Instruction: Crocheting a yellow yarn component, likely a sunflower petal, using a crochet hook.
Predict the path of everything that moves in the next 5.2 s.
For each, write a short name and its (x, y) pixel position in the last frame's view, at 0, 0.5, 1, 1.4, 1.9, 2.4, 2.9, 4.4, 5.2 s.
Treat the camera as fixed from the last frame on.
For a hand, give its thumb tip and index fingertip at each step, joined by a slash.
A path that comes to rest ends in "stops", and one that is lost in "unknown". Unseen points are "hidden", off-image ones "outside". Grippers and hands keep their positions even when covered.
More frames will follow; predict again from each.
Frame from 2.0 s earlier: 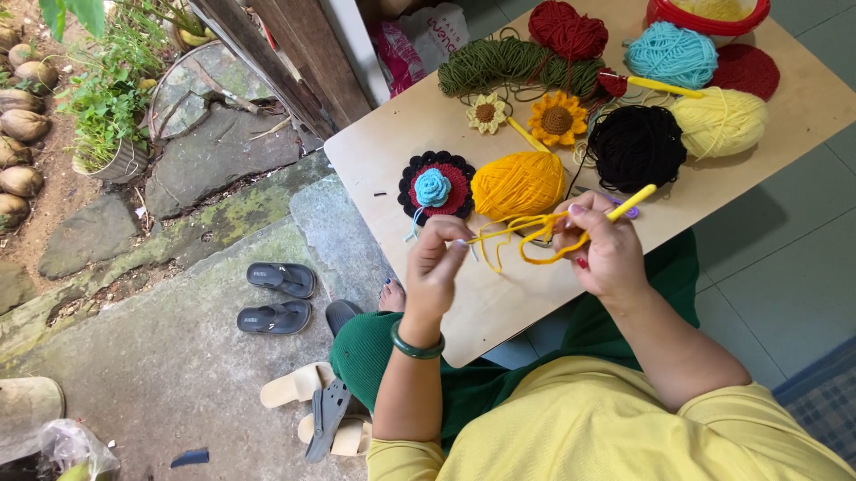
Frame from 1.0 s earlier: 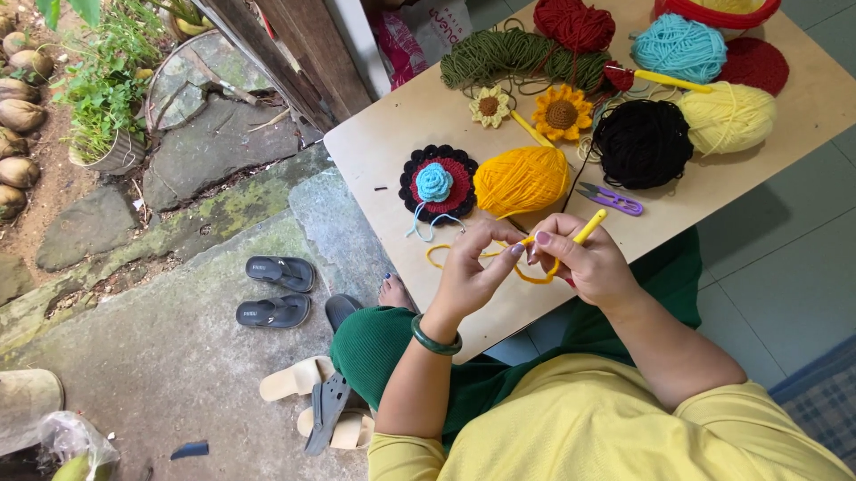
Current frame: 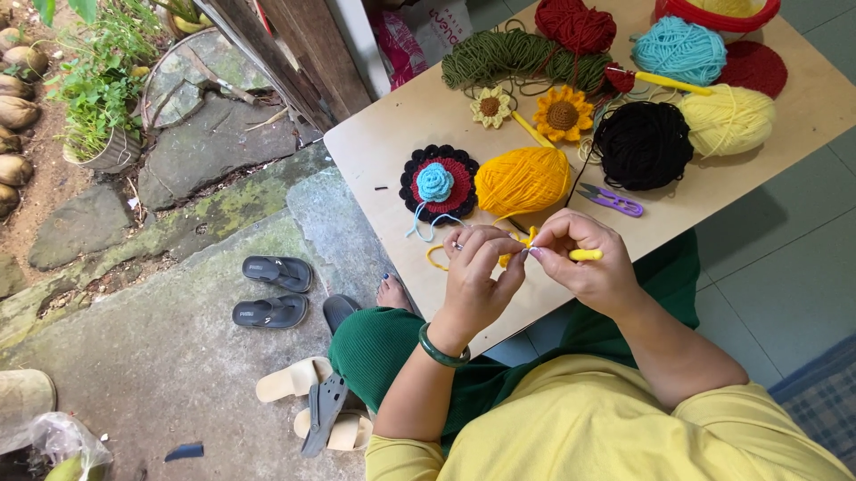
yellow crochet hook: (576, 255) (573, 255) (580, 252) (571, 252) (648, 252) (603, 269) (579, 250) (564, 245) (558, 246)
yellow crochet piece with working yarn: (519, 249) (518, 258) (528, 264) (516, 262) (516, 262) (512, 245) (512, 253) (511, 266) (506, 256)
left hand: (523, 251)/(521, 249) (529, 257)/(533, 233) (527, 252)/(534, 242) (520, 259)/(523, 254) (508, 248)/(516, 240) (503, 243)/(495, 223) (523, 252)/(507, 253) (511, 263)/(500, 230) (513, 260)/(508, 237)
right hand: (537, 252)/(534, 245) (532, 256)/(531, 250) (537, 255)/(533, 246) (536, 264)/(529, 256) (671, 228)/(593, 235) (557, 238)/(544, 247) (531, 250)/(529, 241) (532, 258)/(528, 248) (531, 247)/(518, 255)

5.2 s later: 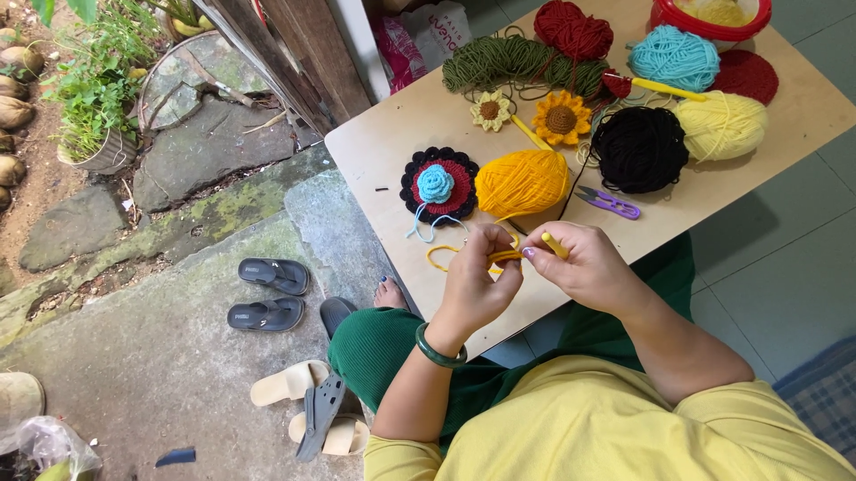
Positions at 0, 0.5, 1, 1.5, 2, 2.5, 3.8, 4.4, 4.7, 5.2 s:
yellow crochet hook: (558, 249) (559, 245) (570, 247) (596, 241) (572, 269) (567, 267) (560, 281) (552, 273) (566, 254) (593, 213)
yellow crochet piece with working yarn: (506, 258) (510, 255) (515, 258) (509, 246) (503, 251) (504, 249) (507, 256) (507, 251) (515, 252) (535, 250)
left hand: (512, 262)/(508, 239) (530, 266)/(524, 244) (519, 263)/(504, 236) (500, 242)/(504, 215) (493, 236)/(496, 215) (495, 237)/(498, 218) (507, 246)/(507, 241) (507, 242)/(510, 240) (515, 244)/(520, 238) (520, 272)/(506, 248)
right hand: (531, 250)/(518, 257) (532, 247)/(526, 251) (537, 244)/(533, 252) (567, 224)/(541, 226) (533, 263)/(532, 253) (531, 258)/(527, 248) (529, 266)/(528, 263) (527, 255)/(528, 257) (530, 249)/(536, 245) (566, 220)/(571, 210)

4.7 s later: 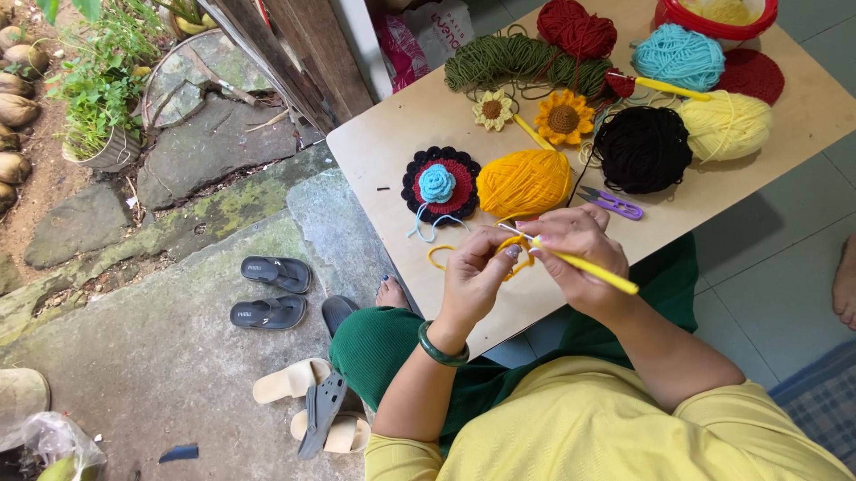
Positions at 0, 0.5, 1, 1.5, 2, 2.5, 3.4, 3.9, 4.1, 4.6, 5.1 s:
yellow crochet hook: (567, 257) (595, 216) (602, 227) (599, 226) (585, 245) (573, 263) (576, 254) (596, 257) (599, 250) (580, 271) (570, 265)
yellow crochet piece with working yarn: (516, 254) (536, 252) (539, 258) (542, 267) (528, 260) (520, 252) (521, 259) (518, 274) (514, 275) (524, 261) (529, 250)
left hand: (516, 246)/(522, 240) (521, 273)/(507, 250) (513, 271)/(510, 235) (488, 247)/(514, 241) (514, 251)/(507, 225) (522, 256)/(501, 226) (510, 262)/(493, 219) (508, 269)/(503, 229) (507, 265)/(505, 232) (524, 255)/(517, 224) (528, 256)/(520, 236)
right hand: (531, 251)/(537, 247) (568, 222)/(573, 212) (576, 232)/(576, 224) (577, 240)/(580, 232) (550, 251)/(551, 241) (530, 259)/(526, 245) (541, 256)/(547, 251) (562, 258)/(561, 258) (569, 252)/(570, 252) (543, 266)/(541, 270) (535, 251)/(530, 248)

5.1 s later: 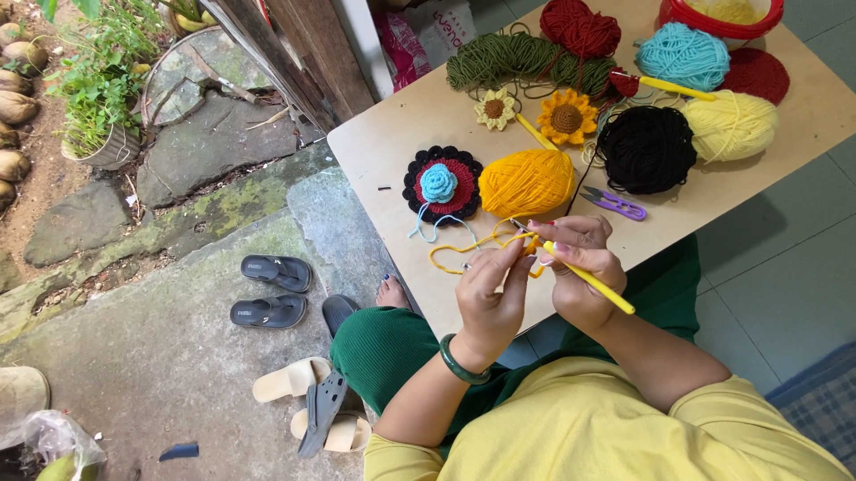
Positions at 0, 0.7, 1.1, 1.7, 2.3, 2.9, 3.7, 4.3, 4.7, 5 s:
yellow crochet hook: (574, 267) (578, 222) (582, 223) (592, 227) (596, 246) (581, 267) (583, 281) (597, 263) (596, 258) (593, 277)
yellow crochet piece with working yarn: (532, 251) (528, 258) (527, 263) (529, 267) (527, 264) (520, 256) (527, 263) (528, 260) (529, 260) (525, 269)
left hand: (531, 257)/(523, 237) (515, 251)/(510, 221) (514, 255)/(516, 231) (514, 264)/(518, 249) (509, 263)/(515, 247) (510, 255)/(515, 243) (526, 259)/(525, 231) (512, 257)/(521, 231) (508, 253)/(519, 228) (512, 266)/(523, 238)
right hand: (538, 253)/(533, 250) (553, 225)/(554, 223) (557, 227)/(557, 223) (560, 238)/(557, 236) (559, 254)/(555, 248) (536, 260)/(537, 253) (535, 266)/(543, 267) (555, 256)/(553, 252) (555, 257)/(557, 247) (548, 268)/(548, 260)

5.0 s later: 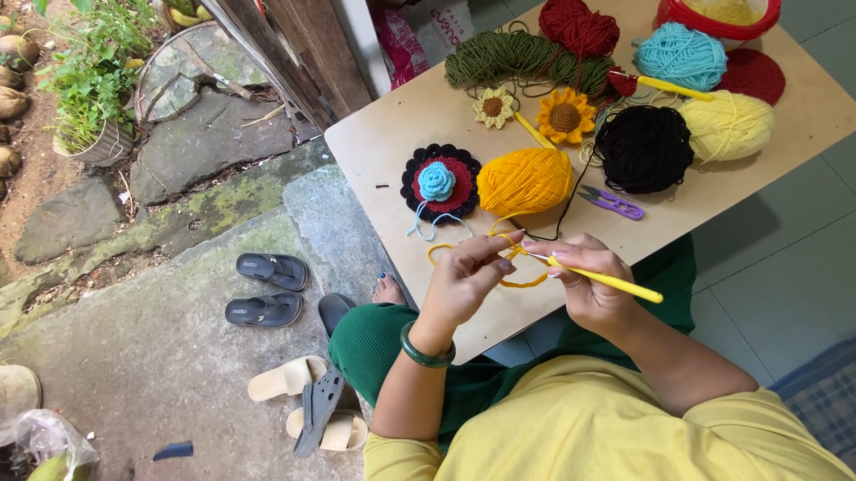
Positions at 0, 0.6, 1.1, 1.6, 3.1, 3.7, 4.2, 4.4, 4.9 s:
yellow crochet hook: (591, 275) (608, 238) (599, 238) (602, 249) (608, 287) (612, 277) (624, 274) (621, 263) (610, 266)
yellow crochet piece with working yarn: (523, 267) (537, 264) (528, 271) (528, 272) (538, 265) (535, 265) (547, 260) (544, 263) (538, 271)
left hand: (510, 265)/(522, 236) (522, 261)/(527, 246) (515, 249)/(522, 255) (513, 257)/(522, 256) (533, 262)/(536, 274) (517, 252)/(524, 261) (535, 267)/(541, 273) (532, 262)/(535, 252) (527, 264)/(528, 235)
right hand: (546, 267)/(547, 258) (576, 243)/(575, 238) (578, 243)/(574, 242) (570, 253)/(571, 253) (573, 284)/(567, 274) (574, 273)/(564, 270) (590, 269)/(578, 271) (595, 264)/(582, 266) (583, 267)/(572, 270)

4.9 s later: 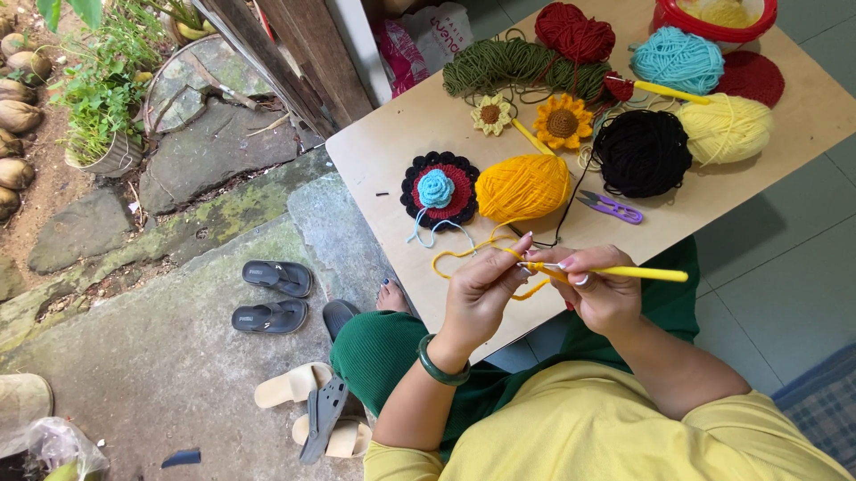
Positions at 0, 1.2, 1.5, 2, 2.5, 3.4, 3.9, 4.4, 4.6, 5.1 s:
yellow crochet hook: (609, 270) (597, 253) (602, 256) (607, 262) (589, 254) (604, 275) (610, 255) (593, 273) (597, 273) (574, 328)
yellow crochet piece with working yarn: (536, 275) (524, 265) (521, 268) (518, 271) (521, 270) (520, 286) (523, 289) (522, 277) (522, 278) (532, 290)
left hand: (526, 268)/(526, 239) (515, 263)/(508, 232) (511, 264)/(511, 239) (509, 264)/(513, 240) (533, 274)/(520, 232) (528, 293)/(521, 243) (539, 296)/(533, 250) (529, 282)/(518, 238) (527, 274)/(520, 238) (544, 285)/(535, 238)
right hand: (581, 271)/(570, 274) (575, 261)/(566, 256) (575, 262)/(569, 265) (572, 265)/(567, 273) (567, 263)/(564, 259) (564, 277)/(561, 290) (577, 263)/(571, 271) (560, 269)/(554, 278) (565, 268)/(558, 279) (533, 289)/(532, 306)

